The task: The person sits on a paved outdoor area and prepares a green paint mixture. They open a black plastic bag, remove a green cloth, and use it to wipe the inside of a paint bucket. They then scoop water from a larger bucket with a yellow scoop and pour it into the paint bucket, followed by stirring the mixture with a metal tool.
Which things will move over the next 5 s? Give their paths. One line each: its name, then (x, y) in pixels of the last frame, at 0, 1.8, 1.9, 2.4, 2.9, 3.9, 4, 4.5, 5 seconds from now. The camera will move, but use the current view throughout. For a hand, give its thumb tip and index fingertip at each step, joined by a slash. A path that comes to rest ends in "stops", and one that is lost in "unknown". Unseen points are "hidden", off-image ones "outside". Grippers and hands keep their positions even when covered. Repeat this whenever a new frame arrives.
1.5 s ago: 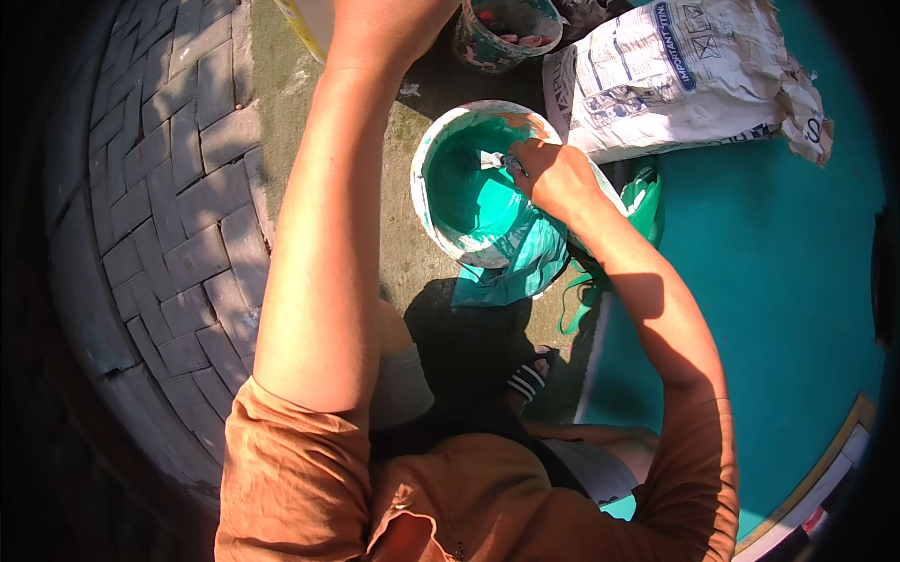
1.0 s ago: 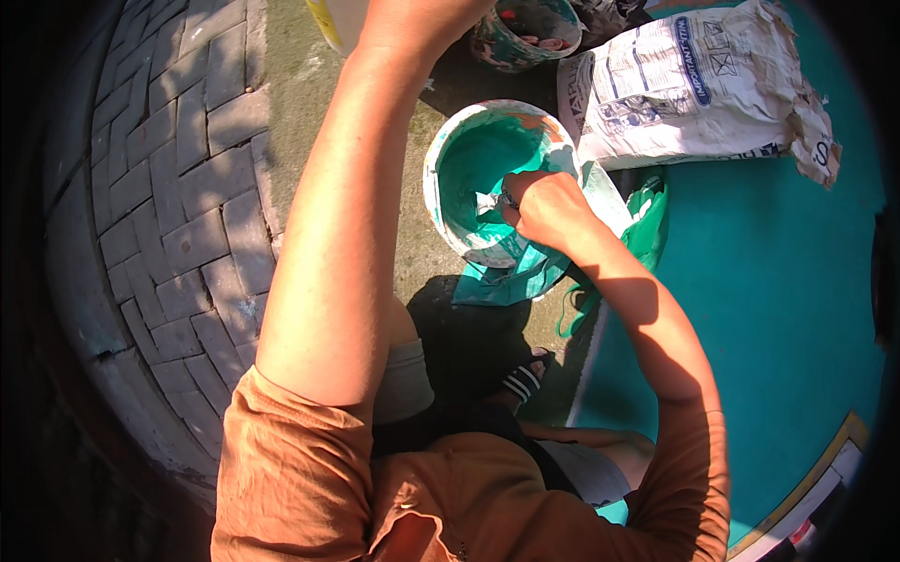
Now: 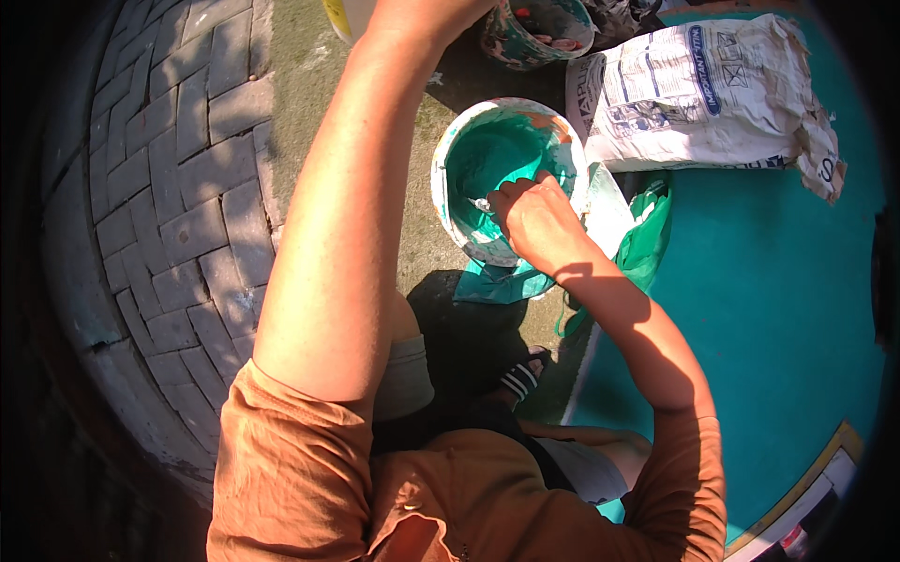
metal putty knife with dark handle: (489, 205) (531, 165) (546, 156) (498, 198) (537, 184) (487, 206) (489, 213) (530, 170) (503, 166)
right hand: (512, 213)/(505, 209) (550, 166)/(544, 157) (563, 158)/(560, 148) (517, 201)/(519, 197) (551, 191)/(553, 184) (510, 219)/(509, 212) (512, 225)/(511, 221) (554, 184)/(552, 170) (521, 181)/(521, 170)

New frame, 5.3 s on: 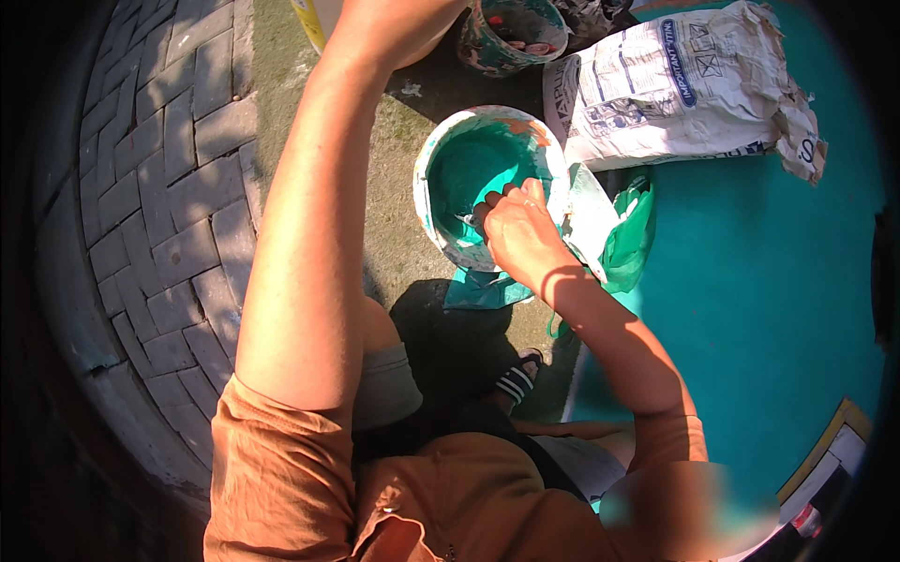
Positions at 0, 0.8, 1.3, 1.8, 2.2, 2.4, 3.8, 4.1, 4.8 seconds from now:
metal putty knife with dark handle: (475, 221) (487, 190) (495, 219) (516, 164) (512, 181) (493, 211) (477, 221) (518, 180) (494, 216)
left hand: outside outside outside outside outside (511, 1)/(487, 0) outside/(480, 9) stops
right hand: (498, 226)/(491, 223) (502, 203)/(507, 204) (512, 220)/(513, 222) (535, 164)/(532, 163) (536, 191)/(536, 196) (508, 219)/(513, 225) (498, 224)/(501, 226) (536, 182)/(535, 186) (510, 221)/(515, 220)

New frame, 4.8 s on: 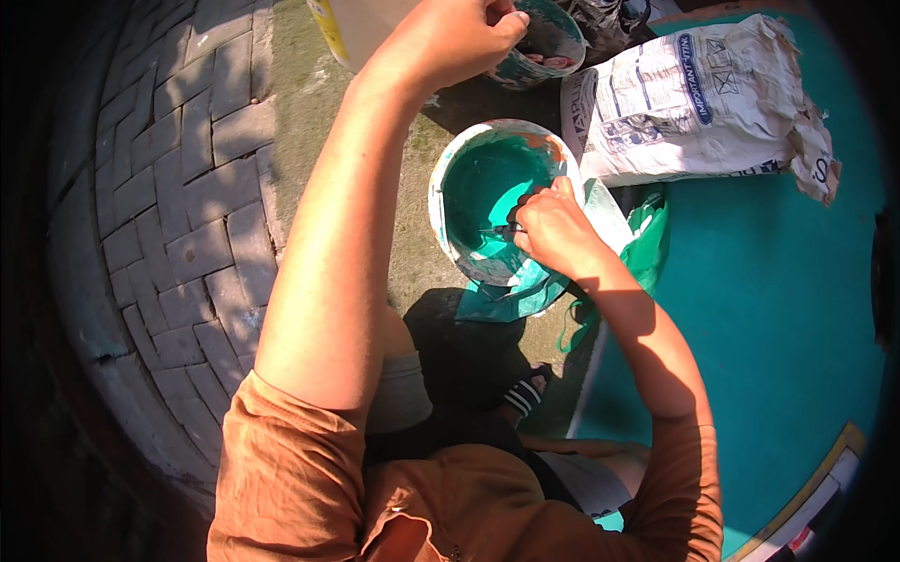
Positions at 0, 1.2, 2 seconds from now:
metal putty knife with dark handle: (509, 230) (517, 222) (523, 185)
left hand: (525, 14)/(498, 25) (530, 18)/(504, 31) (529, 33)/(501, 34)
right hand: (524, 235)/(530, 235) (530, 224)/(541, 225) (532, 195)/(541, 192)

